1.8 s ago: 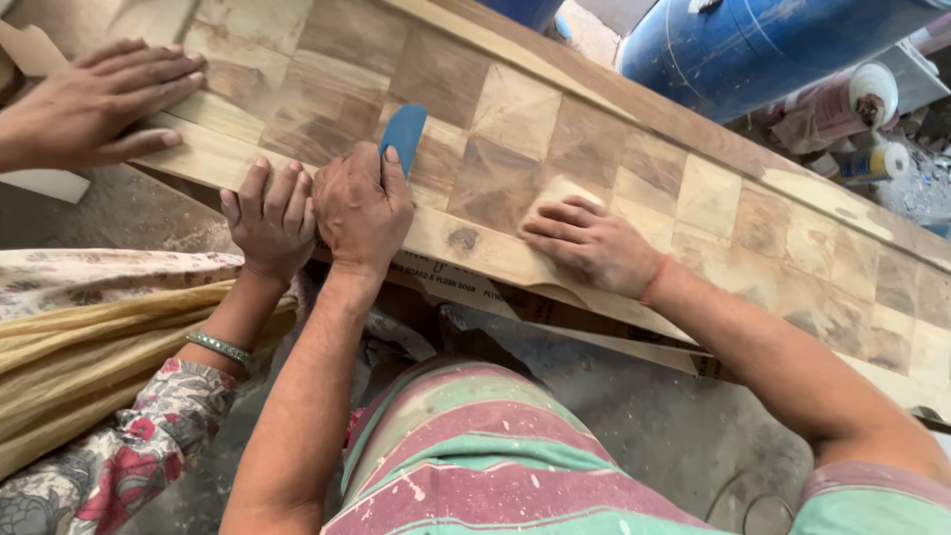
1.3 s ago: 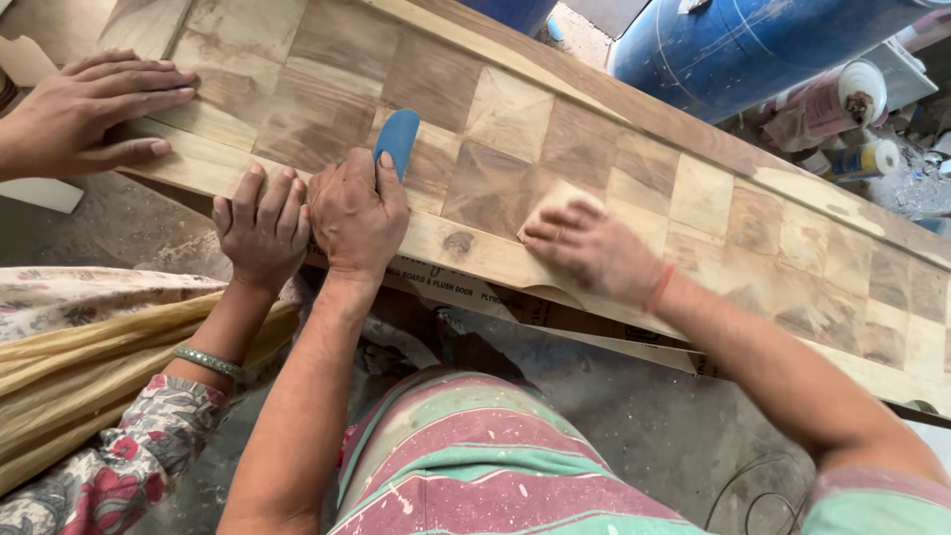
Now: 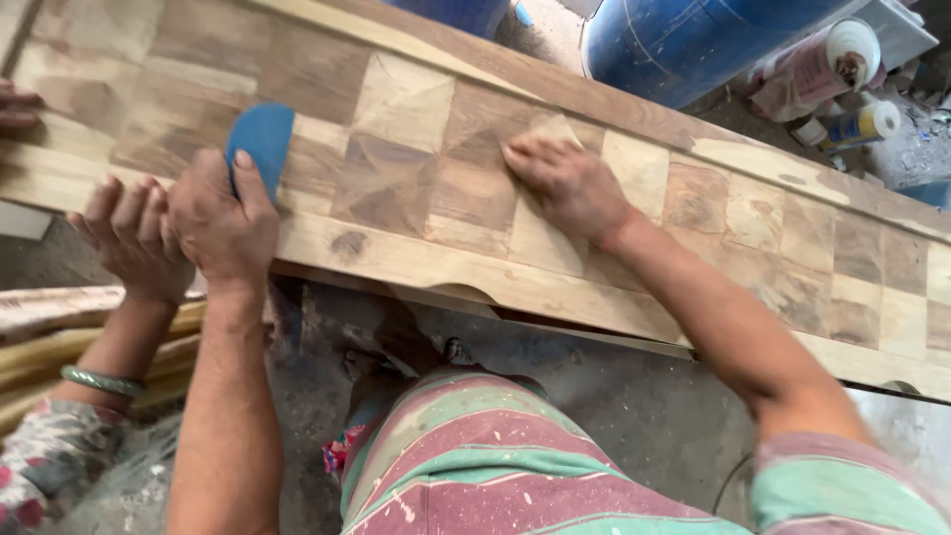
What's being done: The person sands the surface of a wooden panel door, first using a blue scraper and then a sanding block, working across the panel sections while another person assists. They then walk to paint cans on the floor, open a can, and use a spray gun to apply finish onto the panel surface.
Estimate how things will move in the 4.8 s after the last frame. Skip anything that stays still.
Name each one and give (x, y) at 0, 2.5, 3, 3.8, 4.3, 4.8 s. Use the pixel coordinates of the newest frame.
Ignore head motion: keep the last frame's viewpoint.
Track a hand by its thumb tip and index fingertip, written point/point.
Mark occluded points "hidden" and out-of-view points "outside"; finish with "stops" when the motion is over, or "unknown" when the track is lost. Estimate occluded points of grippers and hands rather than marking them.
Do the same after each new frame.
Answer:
blue half-round scraper: (262, 146) hidden hidden (193, 143) (198, 146) (218, 140)
small cream sanding pad: (547, 141) (670, 242) (659, 240) (622, 164) (562, 210) (581, 145)
right hand: (507, 201)/(496, 190) (677, 242)/(673, 211) (662, 246)/(665, 218) (619, 195)/(615, 164) (550, 215)/(556, 172) (562, 185)/(567, 148)

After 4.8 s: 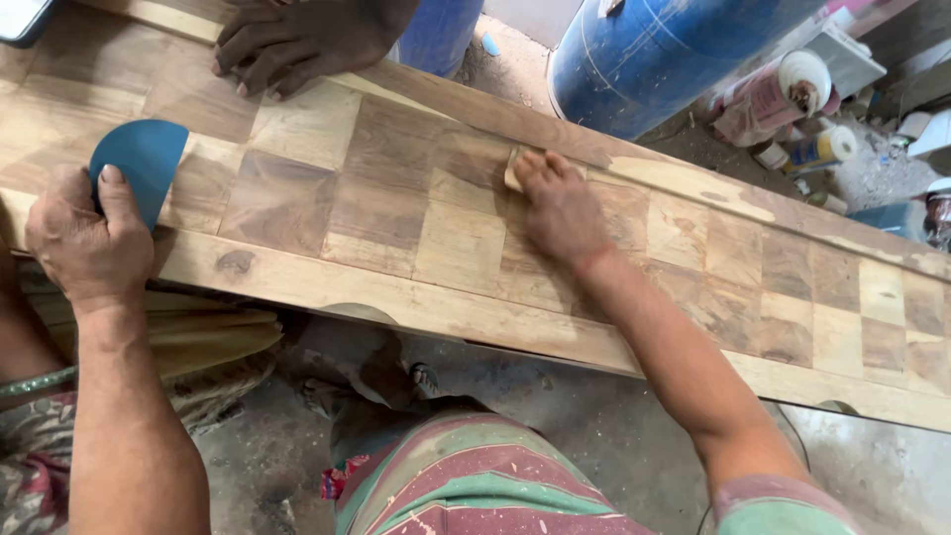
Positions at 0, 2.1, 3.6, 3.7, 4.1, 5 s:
small cream sanding pad: (526, 169) (868, 282) (592, 274) (599, 269) (622, 278) (759, 320)
right hand: (508, 210)/(513, 172) (826, 267)/(818, 250) (598, 292)/(585, 273) (599, 288)/(594, 270) (601, 299)/(588, 288) (731, 338)/(714, 302)

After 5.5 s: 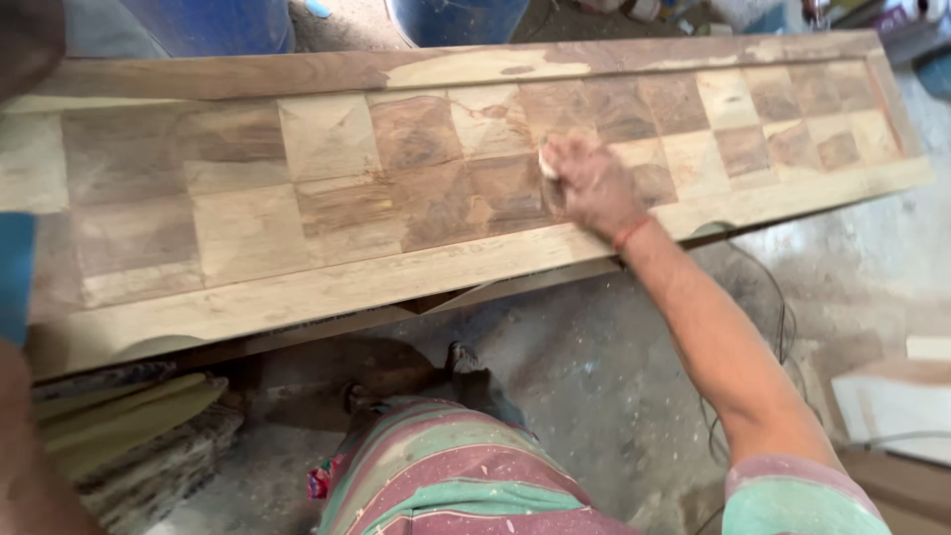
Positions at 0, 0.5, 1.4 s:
blue half-round scraper: (13, 275) (100, 231) (105, 221)
small cream sanding pad: (554, 159) (538, 205) (497, 206)
left hand: (22, 285)/(41, 294) (78, 254)/(87, 281) (77, 240)/(95, 278)
right hand: (563, 181)/(537, 159) (548, 229)/(517, 219) (500, 230)/(466, 227)

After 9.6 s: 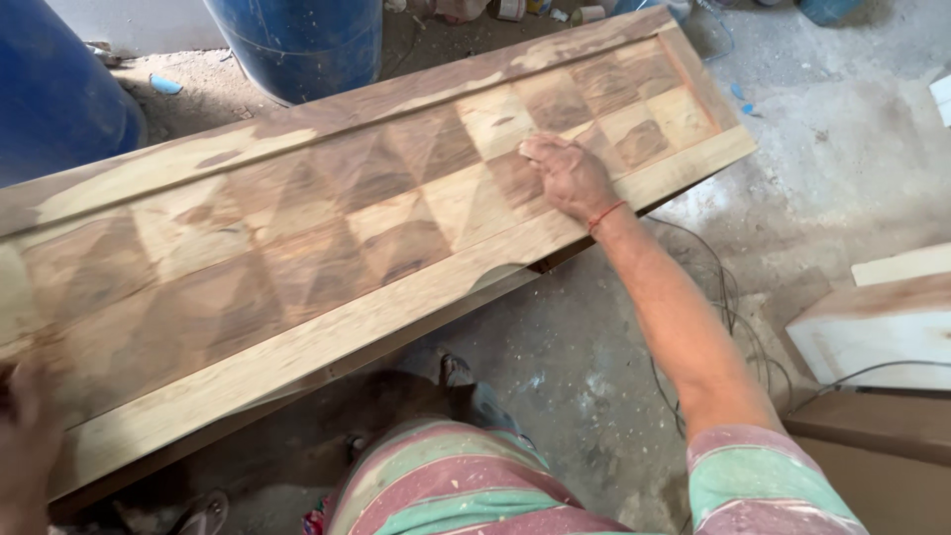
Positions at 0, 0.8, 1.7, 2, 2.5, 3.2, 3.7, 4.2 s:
small cream sanding pad: (535, 149) (477, 135) (461, 131) (475, 155) (460, 139) (527, 120) (518, 119) (513, 146)
left hand: (83, 350)/(43, 347) (214, 152)/(179, 165) (217, 150)/(197, 167) (223, 147)/(205, 166) (224, 153)/(209, 168) (215, 159)/(199, 169) (220, 161)/(198, 169) (217, 167)/(193, 173)
right hand: (537, 167)/(526, 150) (470, 139)/(463, 125) (465, 146)/(451, 127) (470, 159)/(457, 145) (470, 159)/(458, 146) (496, 140)/(496, 140) (523, 137)/(515, 127) (510, 180)/(507, 143)

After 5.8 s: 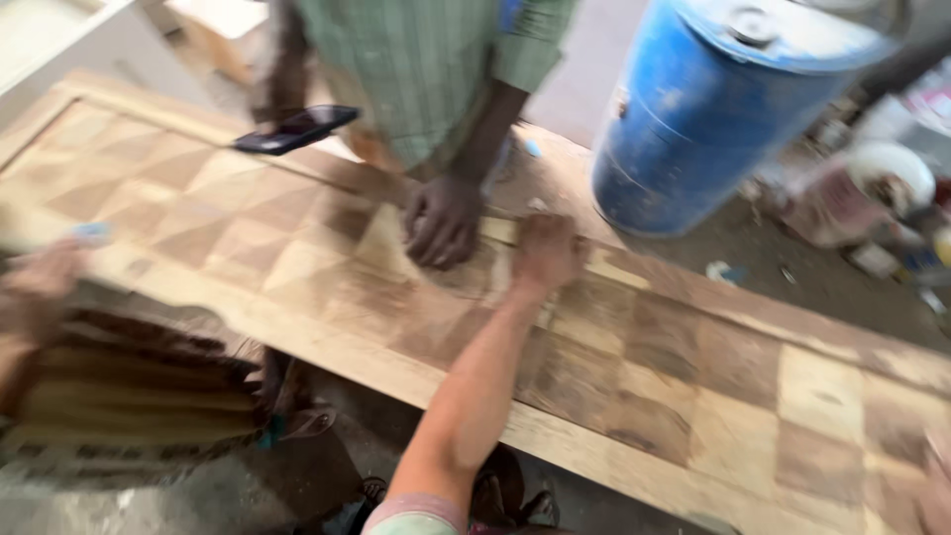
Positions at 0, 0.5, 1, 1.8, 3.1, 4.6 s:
small cream sanding pad: hidden hidden hidden outside outside (939, 452)
left hand: (589, 242)/(570, 234) (594, 239)/(576, 226) (597, 241)/(577, 228) (527, 243)/(514, 232) (523, 243)/(510, 236) (699, 292)/(651, 287)

